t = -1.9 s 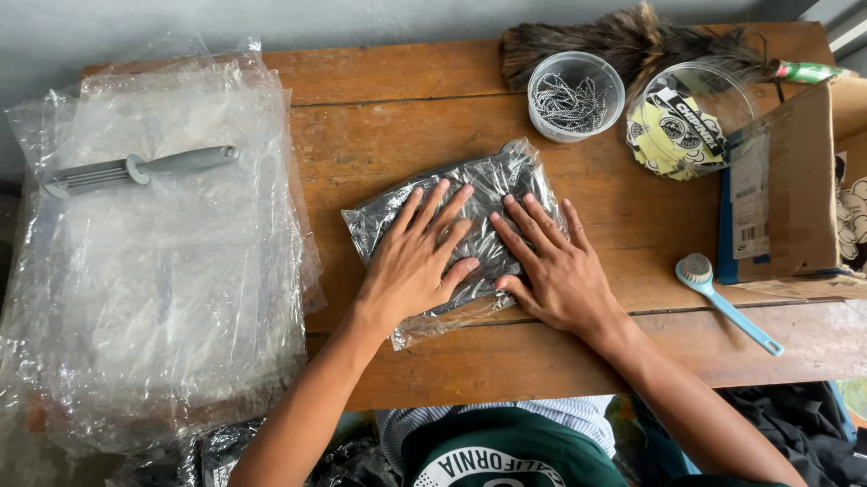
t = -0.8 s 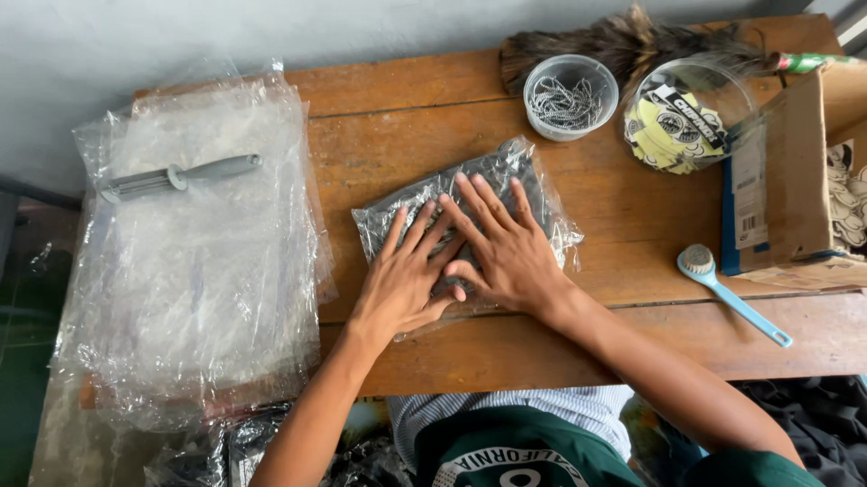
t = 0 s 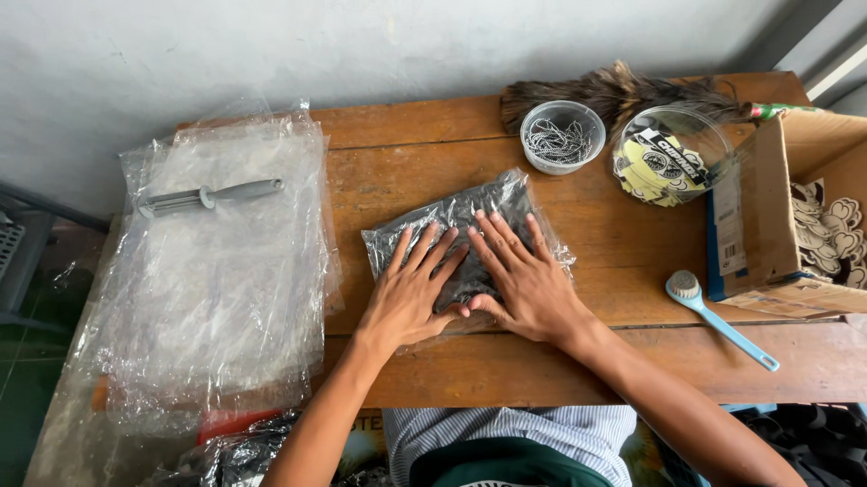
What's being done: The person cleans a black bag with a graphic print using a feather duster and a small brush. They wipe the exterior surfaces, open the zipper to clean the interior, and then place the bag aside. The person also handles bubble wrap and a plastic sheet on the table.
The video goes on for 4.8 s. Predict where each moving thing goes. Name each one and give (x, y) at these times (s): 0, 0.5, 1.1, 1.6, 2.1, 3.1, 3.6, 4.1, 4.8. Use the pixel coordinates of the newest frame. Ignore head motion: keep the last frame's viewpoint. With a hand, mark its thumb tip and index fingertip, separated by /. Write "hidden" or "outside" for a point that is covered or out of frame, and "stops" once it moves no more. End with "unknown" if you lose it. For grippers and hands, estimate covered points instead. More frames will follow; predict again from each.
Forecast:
black pouch wrapped in clear plastic: (466, 249) (458, 251) (458, 251) (465, 250) (473, 267) (483, 278) (485, 296) stops
brown feather duster: (626, 95) (626, 95) (626, 95) (626, 95) (626, 95) (626, 95) (626, 95) (636, 99) (624, 226)
left hand: (479, 318)/(466, 248) (457, 315)/(440, 250) (475, 326)/(461, 270) (472, 331)/(452, 278) (423, 326)/(438, 303) (498, 320)/(495, 278) (546, 123)/(544, 76) (535, 114)/(539, 99) (477, 127)/(497, 112)
right hand: (462, 307)/(469, 229) (499, 291)/(492, 220) (520, 303)/(515, 233) (538, 292)/(526, 249) (565, 305)/(558, 276) (505, 286)/(505, 237) (765, 69)/(781, 30) (738, 118)/(731, 99) (860, 334)/(865, 337)

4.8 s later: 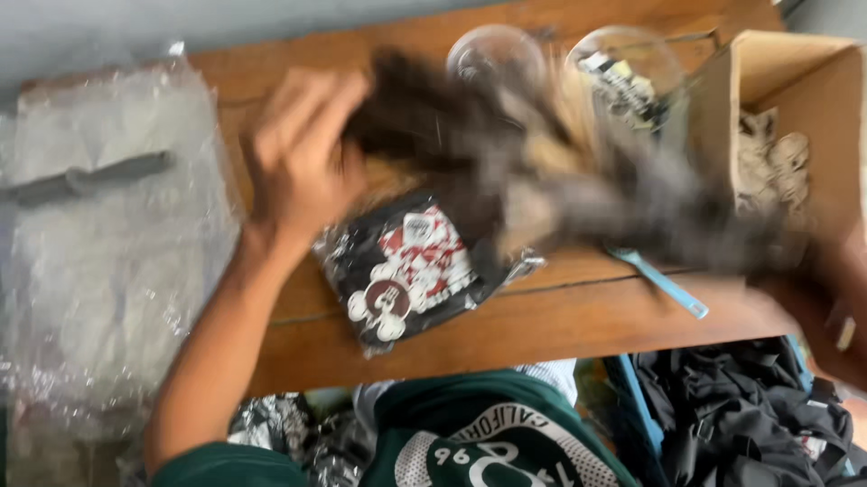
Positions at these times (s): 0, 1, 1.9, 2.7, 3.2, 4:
black pouch wrapped in clear plastic: (413, 266) (407, 260) (430, 254) (396, 200) (382, 205) (372, 216)
brown feather duster: (555, 176) (552, 284) (505, 311) (432, 284) (423, 290) (485, 225)
left hand: (334, 106)/(360, 81) (382, 367)/(347, 294) (383, 355)/(365, 311) (332, 229)/(224, 182) (320, 241)/(242, 189) (323, 235)/(277, 191)
right hand: (772, 281)/(776, 283) (586, 437)/(581, 396) (593, 431)/(589, 388) (522, 432)/(513, 380) (527, 410)/(512, 363) (538, 382)/(529, 343)

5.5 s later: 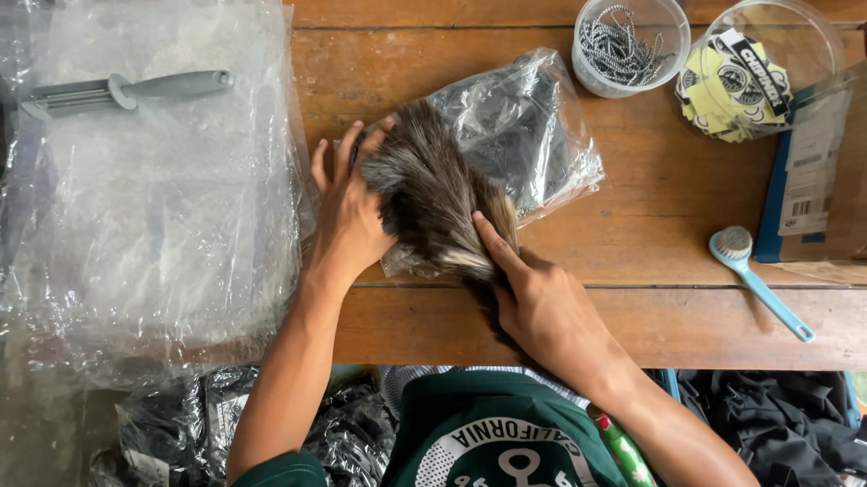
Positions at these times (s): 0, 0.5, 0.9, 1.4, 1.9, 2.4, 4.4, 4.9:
black pouch wrapped in clear plastic: (481, 149) (486, 152) (482, 151) (456, 162) (481, 154) (494, 125) (465, 173) (461, 170)
brown feather duster: (454, 216) (474, 180) (482, 178) (505, 147) (446, 195) (486, 275) (611, 14) (611, 14)
left hand: (421, 211)/(414, 156) (426, 194)/(397, 132) (425, 194)/(403, 135) (426, 193)/(408, 144) (411, 202)/(396, 167) (416, 198)/(391, 255) (386, 238)/(329, 201) (393, 244)/(335, 208)
right hand: (492, 283)/(478, 215) (526, 253)/(496, 186) (539, 255)/(508, 190) (536, 244)/(508, 161) (505, 263)/(467, 198) (642, 372)/(553, 293) unknown

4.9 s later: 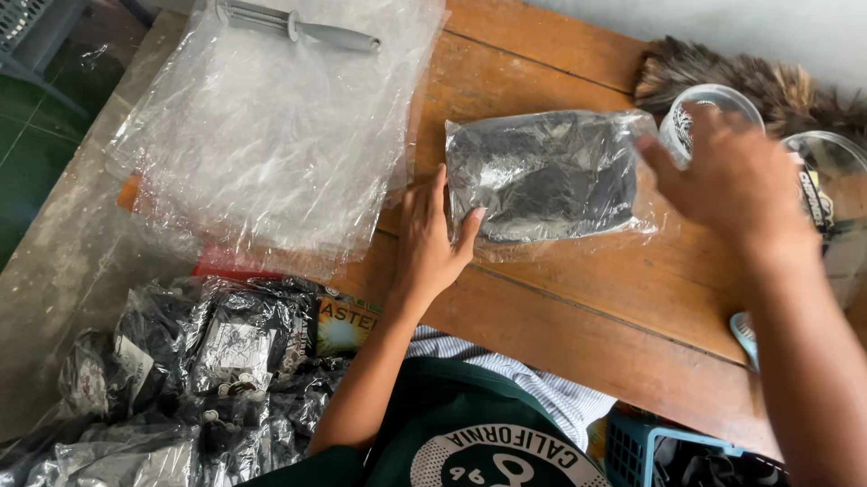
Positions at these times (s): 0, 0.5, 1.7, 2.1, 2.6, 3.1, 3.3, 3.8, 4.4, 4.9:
black pouch wrapped in clear plastic: (549, 179) (551, 208) (147, 486) outside outside outside outside outside hidden hidden
left hand: (478, 213)/(442, 167) (483, 254)/(446, 202) outside outside outside (219, 483)/(131, 468) (226, 474)/(138, 457) (227, 467)/(139, 449) (421, 464)/(413, 459) (708, 486)/(714, 459)
right hand: (644, 140)/(689, 122) (602, 227)/(654, 191) outside/(148, 467) outside (313, 405)/(313, 368) (330, 372)/(336, 336) (329, 371)/(337, 335) (332, 357)/(322, 336) (501, 413)/(492, 405) outside

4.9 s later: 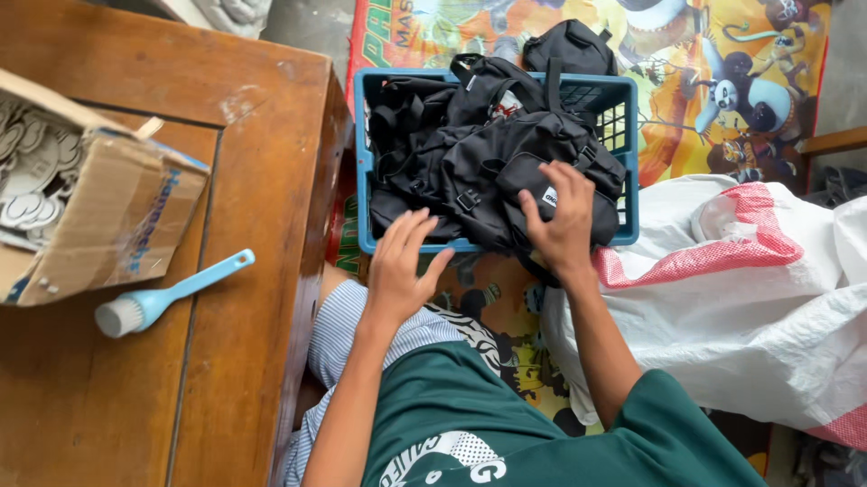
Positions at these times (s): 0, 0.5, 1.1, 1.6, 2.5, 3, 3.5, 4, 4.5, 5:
black pouch with red Tanjiro print: (499, 97) (577, 136) (672, 152) (496, 258) outside outside outside outside outside outside
small light blue brush: (176, 291) (176, 291) (176, 291) (176, 291) (176, 291) (176, 291) (109, 211) outside outside (119, 236)
left hand: (448, 251)/(436, 222) (491, 237)/(497, 201) (495, 250)/(500, 193) (442, 301)/(434, 308) outside outside outside outside outside outside
right hand: (524, 192)/(540, 167) (592, 126)/(605, 106) (774, 136)/(798, 127) (568, 290)/(609, 202) outside (253, 161)/(242, 102) (68, 244)/(76, 238) outside outside (70, 253)/(78, 250)

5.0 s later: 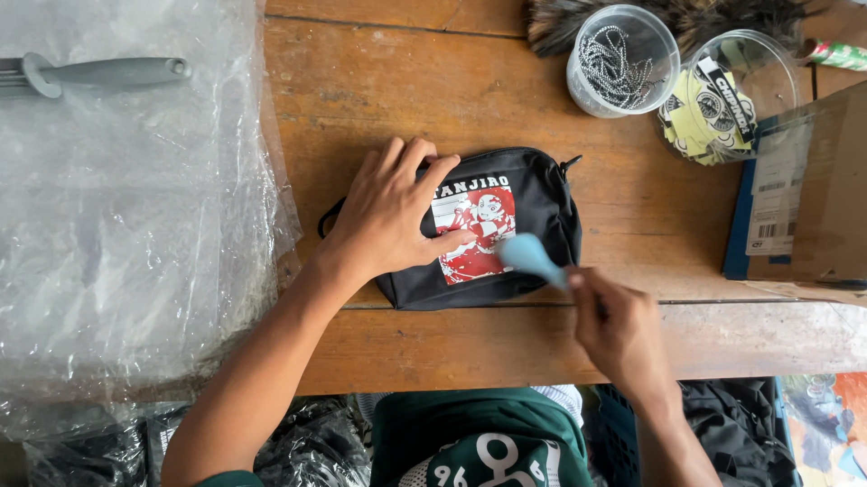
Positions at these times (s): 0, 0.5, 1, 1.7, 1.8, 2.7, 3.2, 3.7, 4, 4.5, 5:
black pouch with red Tanjiro print: (467, 230) (472, 228) (472, 228) (470, 227) (471, 228) (477, 224) (493, 205) (500, 199) (492, 203) (490, 195) (497, 193)
small light blue brush: (551, 271) (627, 253) (567, 257) (543, 197) (567, 192) (594, 286) (594, 267) (459, 244) (474, 188) (465, 196) (463, 191)
left hand: (471, 236)/(452, 166) (470, 235)/(454, 164) (469, 237)/(452, 166) (470, 235)/(447, 169) (468, 236)/(448, 169) (474, 235)/(447, 168) (424, 247)/(399, 178) (405, 276)/(416, 173) (409, 270)/(405, 190) (410, 194)/(389, 201) (405, 168)/(383, 194)
right hand: (582, 284)/(569, 278) (642, 276)/(627, 267) (595, 272)/(571, 267) (559, 214)/(555, 217) (579, 209)/(577, 208) (615, 311)/(595, 301) (604, 297)/(596, 285) (478, 251)/(473, 238) (486, 205)/(479, 193) (482, 207)/(480, 207) (481, 201)/(488, 200)

